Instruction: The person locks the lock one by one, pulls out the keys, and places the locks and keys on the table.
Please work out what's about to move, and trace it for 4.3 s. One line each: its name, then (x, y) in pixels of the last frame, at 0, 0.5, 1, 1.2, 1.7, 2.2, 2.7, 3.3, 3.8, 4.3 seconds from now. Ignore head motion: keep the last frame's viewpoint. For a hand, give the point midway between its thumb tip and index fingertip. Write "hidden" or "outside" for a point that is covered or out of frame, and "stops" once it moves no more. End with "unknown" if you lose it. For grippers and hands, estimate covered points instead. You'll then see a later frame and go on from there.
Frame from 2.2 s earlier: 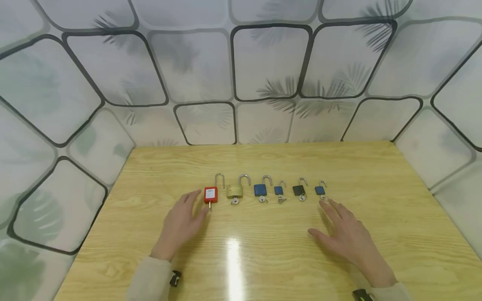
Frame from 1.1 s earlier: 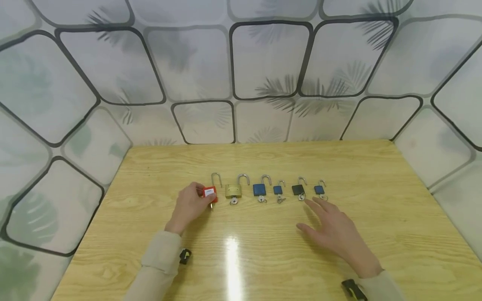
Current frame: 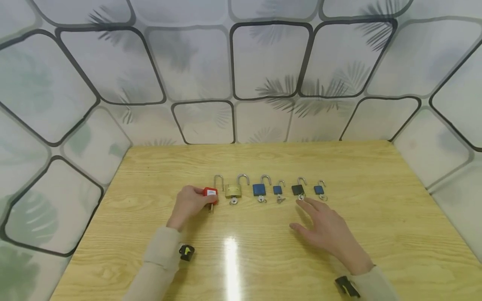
red padlock: (211, 195) (208, 190) (224, 192) (230, 194) (238, 199) (240, 200) (241, 201) (237, 199) (234, 196) (232, 191)
silver key of the red padlock: (212, 208) (209, 203) (226, 204) (229, 206) (239, 211) (240, 212) (241, 213) (237, 211) (237, 209) (238, 207)
left hand: (211, 197) (207, 189) (223, 191) (229, 193) (237, 198) (239, 200) (239, 199) (236, 197) (233, 195) (229, 189)
right hand: (295, 213) (284, 202) (256, 186) (246, 178) (240, 171) (239, 174) (239, 178) (238, 180) (243, 182) (240, 204)

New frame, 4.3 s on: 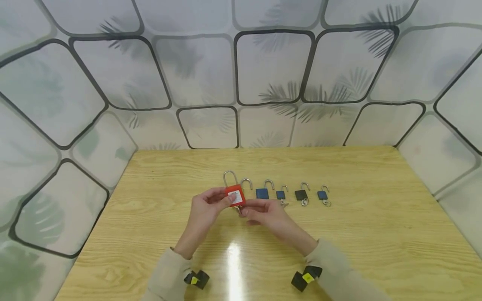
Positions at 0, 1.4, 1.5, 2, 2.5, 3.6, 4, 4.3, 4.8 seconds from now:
red padlock: (235, 196) (237, 195) (237, 194) (234, 195) (235, 196) (234, 196) (233, 195) (230, 193) (208, 183)
left hand: (232, 193) (233, 193) (233, 192) (232, 192) (232, 193) (230, 193) (230, 192) (224, 189) (205, 182)
right hand: (242, 209) (237, 210) (236, 210) (235, 211) (235, 212) (240, 215) (241, 214) (241, 215) (243, 220)

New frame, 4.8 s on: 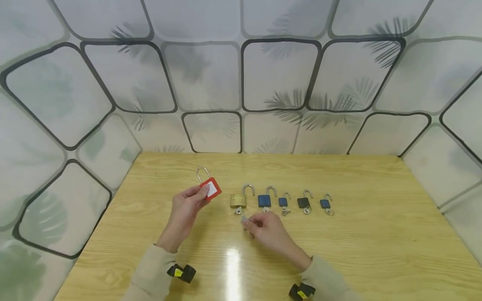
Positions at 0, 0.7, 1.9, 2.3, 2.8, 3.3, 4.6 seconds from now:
red padlock: (211, 188) (195, 193) (200, 194) (208, 197) (217, 196) (220, 198) hidden
silver key of the red padlock: (244, 220) (223, 219) (218, 222) stops
left hand: (207, 187) (191, 191) (197, 192) (205, 195) (214, 192) (217, 194) (237, 194)
right hand: (245, 226) (230, 224) (224, 228) (236, 222) (252, 214) (262, 212) (270, 212)

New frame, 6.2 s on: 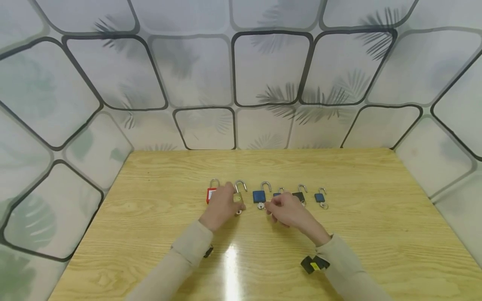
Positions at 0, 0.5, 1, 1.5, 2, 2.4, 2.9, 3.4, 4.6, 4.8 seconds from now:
brass padlock: (238, 197) (239, 199) (242, 197) (246, 201) (252, 204) (251, 205) (247, 205) stops
silver key of the brass padlock: (239, 212) (238, 212) (242, 210) (246, 214) (251, 217) (251, 217) stops
left hand: (241, 203) (241, 206) (244, 200) (247, 203) stops
right hand: (266, 209) (268, 206) (263, 186) (261, 180) (248, 180) (246, 184) (250, 194) (248, 198) (247, 203) (247, 202)

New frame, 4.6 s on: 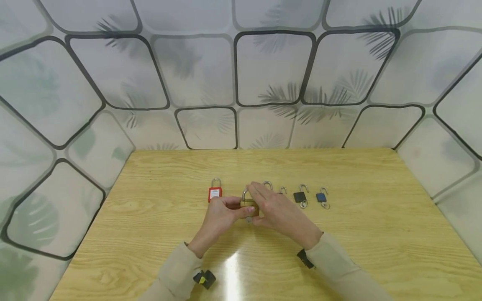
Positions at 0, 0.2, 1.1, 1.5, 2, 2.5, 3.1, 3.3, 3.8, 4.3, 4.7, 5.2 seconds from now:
brass padlock: (250, 207) (250, 206) (243, 197) (242, 195) (243, 193) (243, 193) (242, 194) (242, 193) (243, 193) (244, 194) (224, 180) (223, 182)
silver key of the brass padlock: (250, 220) (250, 219) (249, 210) (248, 207) (247, 206) (247, 206) (248, 204) (248, 205) (249, 205) (249, 205) (247, 213) (241, 219)
left hand: (252, 206) (252, 204) (245, 196) (243, 193) (243, 192) (242, 192) (240, 190) (240, 190) (240, 191) (238, 189) (221, 178) (221, 179)
right hand: (249, 203) (249, 202) (252, 195) (254, 203) (248, 207) (246, 208) (245, 208) (246, 208) (248, 210) (248, 212) (248, 222) (245, 224)

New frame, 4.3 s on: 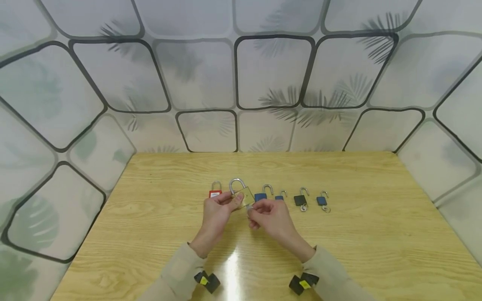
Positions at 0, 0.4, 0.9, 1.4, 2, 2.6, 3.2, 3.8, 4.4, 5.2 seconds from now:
brass padlock: (244, 196) (224, 183) (223, 185) (223, 186) (230, 192) (240, 197) (242, 197) (241, 194) (239, 188) (239, 188)
silver key of the brass padlock: (249, 208) (247, 216) (241, 222) (241, 223) (240, 223) (240, 223) (240, 223) (240, 223) (240, 223) hidden
left hand: (238, 192) (221, 181) (221, 182) (221, 184) (228, 189) (239, 193) (238, 197) (239, 199) (243, 201) (260, 202)
right hand: (248, 215) (248, 225) (245, 227) (244, 226) (249, 223) (278, 208) (284, 207) stops

